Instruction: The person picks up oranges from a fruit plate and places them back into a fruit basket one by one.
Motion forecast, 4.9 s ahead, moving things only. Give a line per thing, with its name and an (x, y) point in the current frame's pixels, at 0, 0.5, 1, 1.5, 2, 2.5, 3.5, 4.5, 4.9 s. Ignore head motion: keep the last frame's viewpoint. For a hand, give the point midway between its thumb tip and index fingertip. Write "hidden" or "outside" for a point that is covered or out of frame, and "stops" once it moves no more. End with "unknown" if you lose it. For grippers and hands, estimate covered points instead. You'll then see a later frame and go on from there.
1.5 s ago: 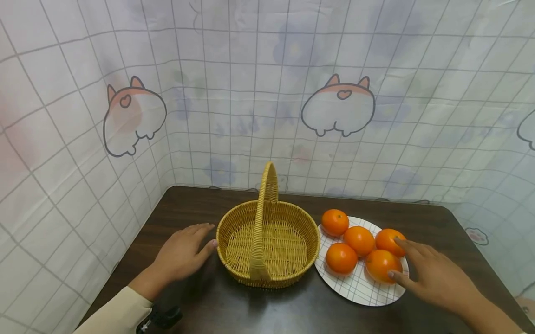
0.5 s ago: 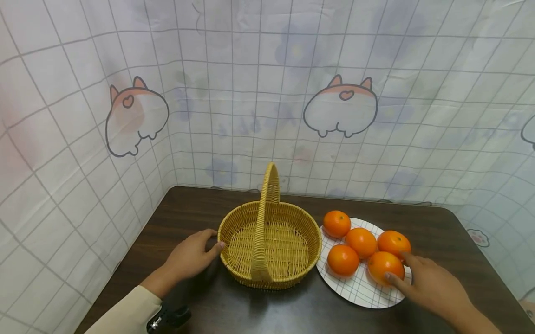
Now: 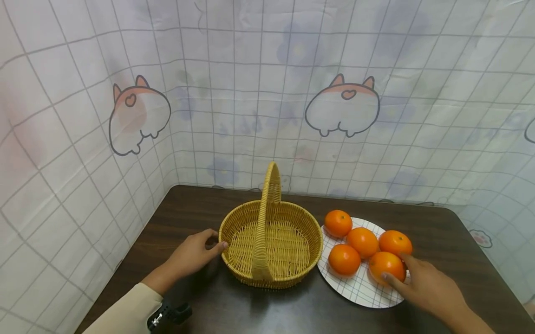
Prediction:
orange: (387, 269) (389, 270) (391, 263) (385, 251) (371, 245) (362, 240) (343, 237) (329, 234) (324, 235)
right hand: (386, 260) (386, 263) (389, 257) (381, 247) (369, 241) (360, 236) (343, 230) (330, 227) (324, 228)

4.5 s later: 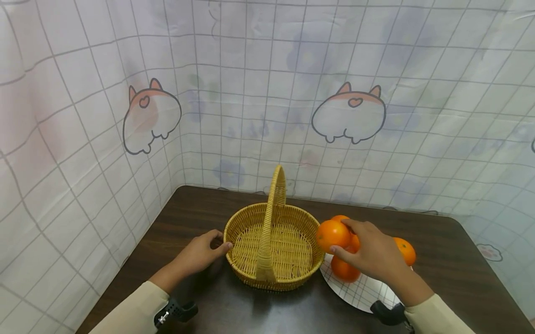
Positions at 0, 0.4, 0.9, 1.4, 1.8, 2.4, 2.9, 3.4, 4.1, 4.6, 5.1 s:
orange: (333, 237) (328, 237) (322, 240) (248, 244) stops
right hand: (333, 231) (328, 232) (322, 235) (320, 235) (324, 238) (331, 239) (335, 242) (341, 245) (348, 248) (352, 250) (361, 250)

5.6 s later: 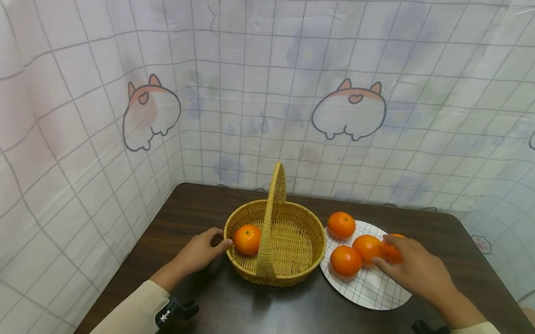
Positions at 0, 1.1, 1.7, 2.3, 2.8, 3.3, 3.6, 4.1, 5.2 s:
right hand: (371, 246) (384, 244) (388, 243) (392, 244) (393, 243) (393, 244) (393, 244) (392, 245) (392, 235)

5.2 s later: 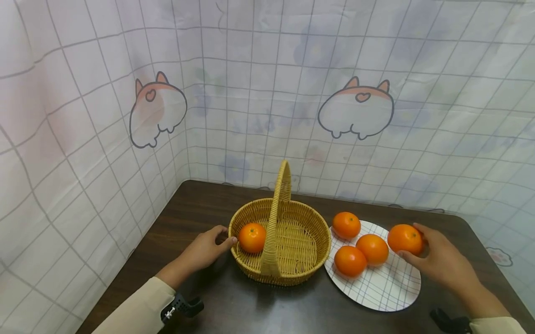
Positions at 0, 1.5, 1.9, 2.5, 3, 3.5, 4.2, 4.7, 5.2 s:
orange: (405, 240) (377, 229) (368, 227) (355, 226) (350, 225) (343, 225) (333, 226) (326, 229) (281, 245)
right hand: (399, 236) (373, 225) (364, 223) (353, 222) (347, 221) (341, 222) (331, 223) stops

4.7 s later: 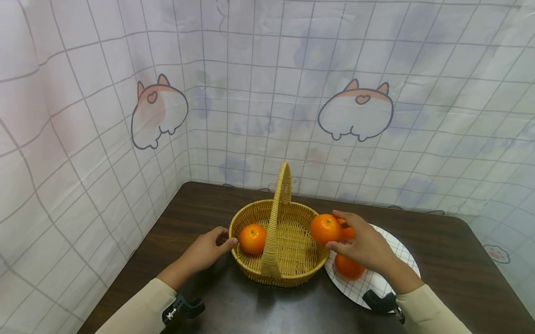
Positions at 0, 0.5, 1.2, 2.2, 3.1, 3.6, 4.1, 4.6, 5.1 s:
orange: (326, 230) (281, 246) stops
right hand: (326, 226) (329, 227) (340, 233) (365, 237) (373, 244) (369, 246) (367, 246) (369, 246) (371, 241)

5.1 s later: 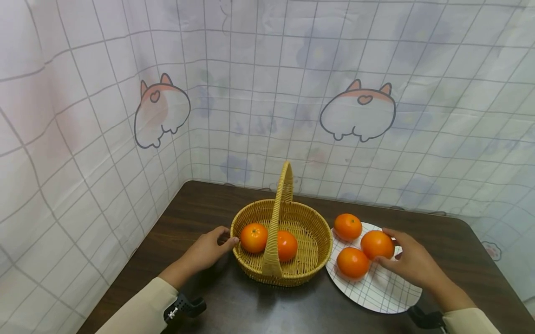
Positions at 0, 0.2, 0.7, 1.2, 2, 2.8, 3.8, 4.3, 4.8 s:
orange: (377, 246) (377, 244) (374, 238) (368, 235) (359, 232) (349, 229) (335, 230) (330, 232) (306, 242)
right hand: (372, 242) (373, 240) (370, 234) (364, 232) (357, 229) (347, 227) (334, 227) (329, 229) (329, 228)

